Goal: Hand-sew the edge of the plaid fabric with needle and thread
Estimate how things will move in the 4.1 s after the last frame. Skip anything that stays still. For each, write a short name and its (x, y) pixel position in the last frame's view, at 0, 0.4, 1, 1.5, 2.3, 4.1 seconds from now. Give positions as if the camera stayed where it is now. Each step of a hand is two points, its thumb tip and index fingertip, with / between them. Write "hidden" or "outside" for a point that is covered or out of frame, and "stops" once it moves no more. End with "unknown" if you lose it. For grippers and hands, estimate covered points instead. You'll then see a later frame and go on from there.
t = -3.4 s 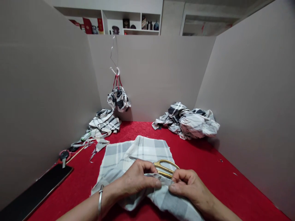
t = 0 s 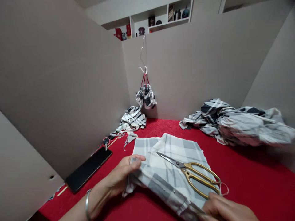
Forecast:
grey and white plaid fabric: (165, 179) (168, 177) (173, 178) (172, 172) (171, 174) (168, 178)
left hand: (143, 162)/(144, 160) (148, 176)/(141, 168) (177, 197)/(166, 190) (180, 191)/(181, 189) (181, 186)/(177, 194) (173, 188)/(171, 191)

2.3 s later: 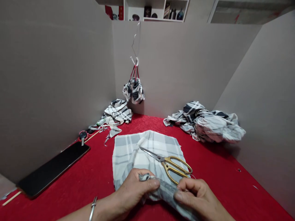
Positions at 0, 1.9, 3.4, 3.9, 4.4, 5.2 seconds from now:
left hand: (162, 180)/(157, 187) (155, 182)/(152, 185) (155, 176)/(152, 180) (154, 177)/(152, 181) (154, 176)/(152, 182) (156, 178)/(154, 182)

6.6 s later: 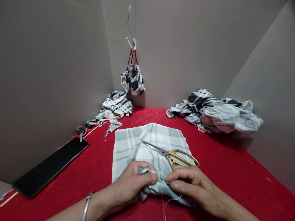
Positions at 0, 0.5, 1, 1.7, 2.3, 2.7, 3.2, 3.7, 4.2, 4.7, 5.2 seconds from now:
left hand: (160, 176)/(158, 180) (161, 178)/(158, 181) (163, 183)/(160, 184) (157, 175)/(155, 176) (158, 174)/(154, 177) (158, 183)/(158, 188) (158, 175)/(157, 181) (157, 178)/(156, 179) (160, 180)/(155, 182) (158, 174)/(155, 178) (158, 174)/(154, 177)
right hand: (171, 183)/(166, 189) (172, 185)/(167, 189) (169, 187)/(160, 173) (171, 185)/(163, 184) (171, 186)/(161, 184) (165, 186)/(163, 193) (168, 184)/(163, 187) (171, 187)/(163, 187) (170, 186)/(165, 190) (170, 184)/(164, 187) (170, 184)/(162, 184)

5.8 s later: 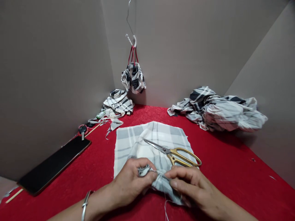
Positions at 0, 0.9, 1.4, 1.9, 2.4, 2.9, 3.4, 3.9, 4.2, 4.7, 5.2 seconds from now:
sewing needle with white thread: (161, 174) (167, 184) (164, 177) (164, 182) (165, 178) (165, 178) (164, 180) (165, 182) (164, 183) hidden hidden
left hand: (158, 174)/(156, 179) (152, 187)/(157, 189) (159, 177)/(160, 173) (163, 182)/(158, 179) (160, 176)/(157, 175) (158, 174)/(155, 174) (157, 178)/(156, 178) (159, 181)/(158, 180) (162, 184)/(159, 180) (164, 182)/(160, 180) (163, 186)/(163, 191)
right hand: (169, 181)/(164, 184) (175, 188)/(169, 185) (171, 180)/(167, 185) (165, 184)/(164, 191) (169, 182)/(164, 186) (169, 181)/(162, 185) (171, 184)/(163, 188) (170, 186)/(167, 190) (167, 183)/(166, 186) (168, 179)/(163, 171) (169, 187)/(171, 201)

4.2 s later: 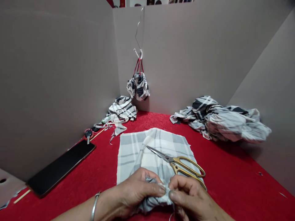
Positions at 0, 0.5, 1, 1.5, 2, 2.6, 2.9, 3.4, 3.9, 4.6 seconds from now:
grey and white plaid fabric: (159, 171) (158, 169) (157, 171) (157, 170) (157, 168) (163, 178) (163, 178) (164, 180) (166, 179) (165, 174)
sewing needle with white thread: (168, 192) hidden hidden hidden (174, 178) (234, 156) (221, 168) (202, 186) (190, 212) (193, 201)
left hand: (165, 192)/(163, 188) (168, 190)/(164, 188) (166, 195)/(167, 201) (163, 200)/(165, 199) (168, 193)/(168, 198) (166, 188)/(162, 192) (164, 188)/(160, 191) (170, 214)/(166, 196) (167, 180)/(161, 183) (173, 191)/(167, 194)
right hand: (171, 192)/(170, 195) (172, 187)/(167, 179) (173, 196)/(175, 212) (171, 196)/(173, 214) (178, 174)/(177, 185) (241, 140)/(249, 148) unknown

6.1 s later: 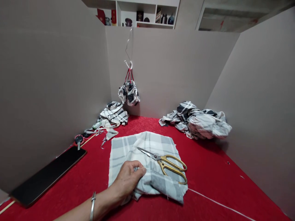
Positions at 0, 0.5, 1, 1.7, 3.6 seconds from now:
grey and white plaid fabric: (152, 173) (152, 173) (152, 170) (150, 170) (145, 163)
sewing needle with white thread: hidden hidden (200, 187) hidden (161, 179)
left hand: (149, 167)/(145, 174) (148, 167)/(145, 174) (152, 175)/(151, 180) (151, 179)/(146, 170) (150, 167)/(147, 170)

